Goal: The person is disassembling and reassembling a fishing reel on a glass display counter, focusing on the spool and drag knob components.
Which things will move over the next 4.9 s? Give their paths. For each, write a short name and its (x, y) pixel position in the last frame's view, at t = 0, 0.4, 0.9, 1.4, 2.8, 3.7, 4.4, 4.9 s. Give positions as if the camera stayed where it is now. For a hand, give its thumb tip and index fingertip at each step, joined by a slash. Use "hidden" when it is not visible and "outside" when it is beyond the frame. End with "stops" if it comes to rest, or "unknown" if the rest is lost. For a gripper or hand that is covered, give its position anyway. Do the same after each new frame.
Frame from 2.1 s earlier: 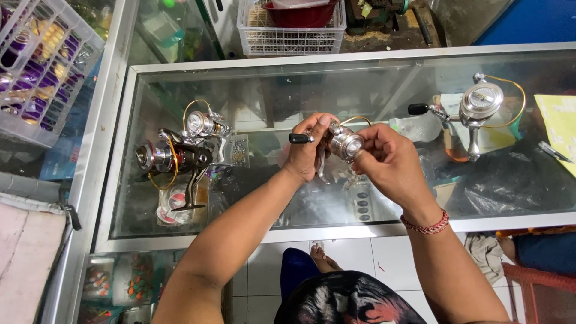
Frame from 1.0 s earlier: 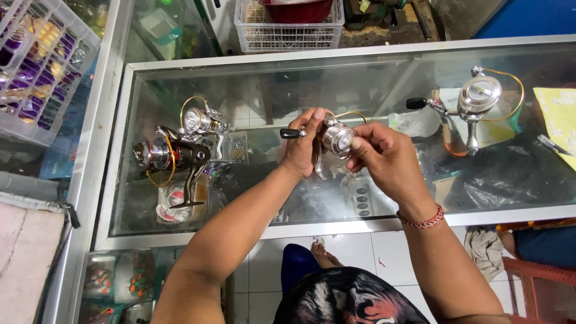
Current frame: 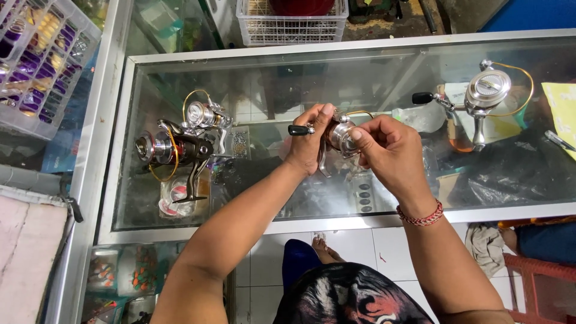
silver reel spool: (345, 137) (346, 138) (346, 135) (344, 131) (363, 142) (364, 161) (385, 119) (385, 113)
silver drag knob: (354, 140) (356, 141) (360, 137) (395, 133) hidden hidden hidden hidden
left hand: (333, 106)/(341, 112) (335, 105)/(341, 115) (335, 105)/(341, 114) (330, 101)/(336, 111) (322, 98)/(333, 108) (326, 98)/(334, 107) (320, 98)/(330, 109) (326, 101)/(331, 108)
right hand: (353, 130)/(357, 135) (353, 138)/(358, 127) (365, 141)/(358, 138) (401, 132)/(401, 128) (335, 149)/(364, 117) (344, 174)/(366, 139) (371, 130)/(387, 108) (388, 116)/(392, 102)

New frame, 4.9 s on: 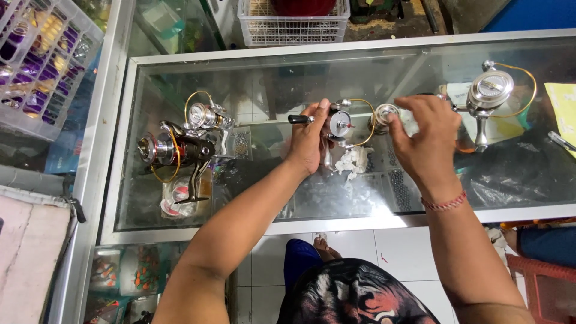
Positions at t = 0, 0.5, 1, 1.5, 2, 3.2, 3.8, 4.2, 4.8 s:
crumpled white tissue: (353, 161) (353, 161) (353, 161) (353, 161) (353, 161) (353, 161) (344, 165) (383, 138) (346, 130)
right hand: (389, 117)/(393, 103) (352, 130)/(350, 130) (343, 134)/(343, 124) (370, 137)/(366, 130) (402, 169)/(404, 169) (407, 163)/(399, 162) (344, 173)/(337, 162) (383, 140)/(381, 143) (348, 129)/(344, 127)

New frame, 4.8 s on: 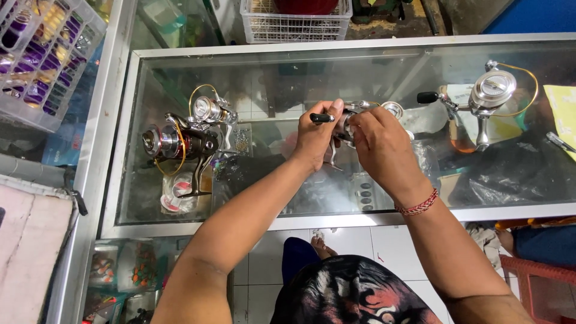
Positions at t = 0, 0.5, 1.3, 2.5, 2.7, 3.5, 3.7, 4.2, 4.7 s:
crumpled white tissue: (352, 126) (353, 128) (411, 128) (416, 127) (398, 132) (360, 122) (357, 126) hidden hidden
left hand: (342, 102)/(345, 112) (344, 103)/(346, 114) (328, 94)/(336, 107) (335, 100)/(343, 108) (335, 100)/(345, 109) (341, 100)/(347, 112) (343, 102)/(349, 114) (334, 99)/(339, 111) (340, 102)/(345, 115)
right hand: (354, 126)/(350, 124) (359, 129)/(353, 125) (399, 129)/(402, 113) (409, 127)/(415, 121) (397, 135)/(387, 133) (365, 128)/(362, 119) (359, 124)/(354, 116) (339, 128)/(334, 129) (353, 126)/(346, 120)

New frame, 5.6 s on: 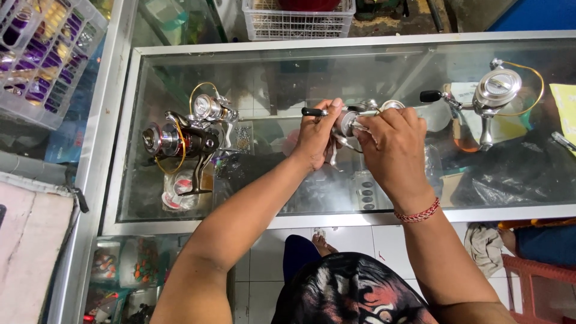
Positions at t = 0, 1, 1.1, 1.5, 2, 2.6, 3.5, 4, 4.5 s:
right hand: (357, 132)/(360, 125) (402, 164)/(397, 154) (422, 158)/(417, 150) (406, 170)/(405, 162) (402, 169)/(399, 163) (389, 159)/(390, 154) (372, 136)/(376, 131) (364, 130)/(364, 127) (365, 130)/(364, 126)

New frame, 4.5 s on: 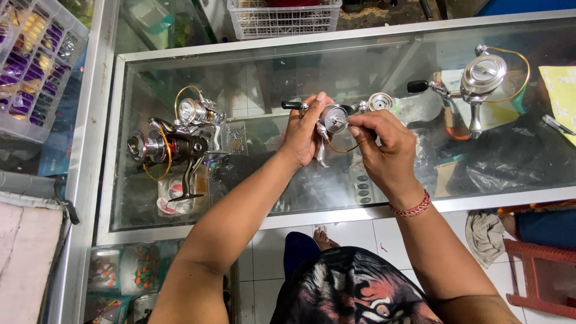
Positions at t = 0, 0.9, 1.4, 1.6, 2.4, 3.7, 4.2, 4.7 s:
small pale washer: hidden hidden (373, 139) (373, 139) (372, 138) (371, 137) (369, 135) (351, 126)
right hand: (351, 124)/(349, 121) (376, 128)/(377, 125) (390, 138)/(382, 139) (389, 139)/(383, 138) (375, 143)/(376, 140) (374, 136)/(373, 137) (365, 142)/(371, 126) (348, 128)/(354, 118)

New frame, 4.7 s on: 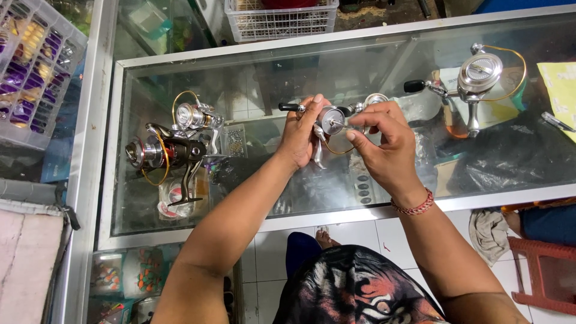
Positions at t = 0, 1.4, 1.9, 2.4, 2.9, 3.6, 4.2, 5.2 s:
right hand: (345, 130)/(350, 119) (393, 125)/(395, 116) (403, 160)/(396, 153) (399, 161)/(398, 158) (400, 156)/(394, 155) (396, 161)/(395, 160) (398, 158)/(394, 156) (385, 142)/(384, 139)

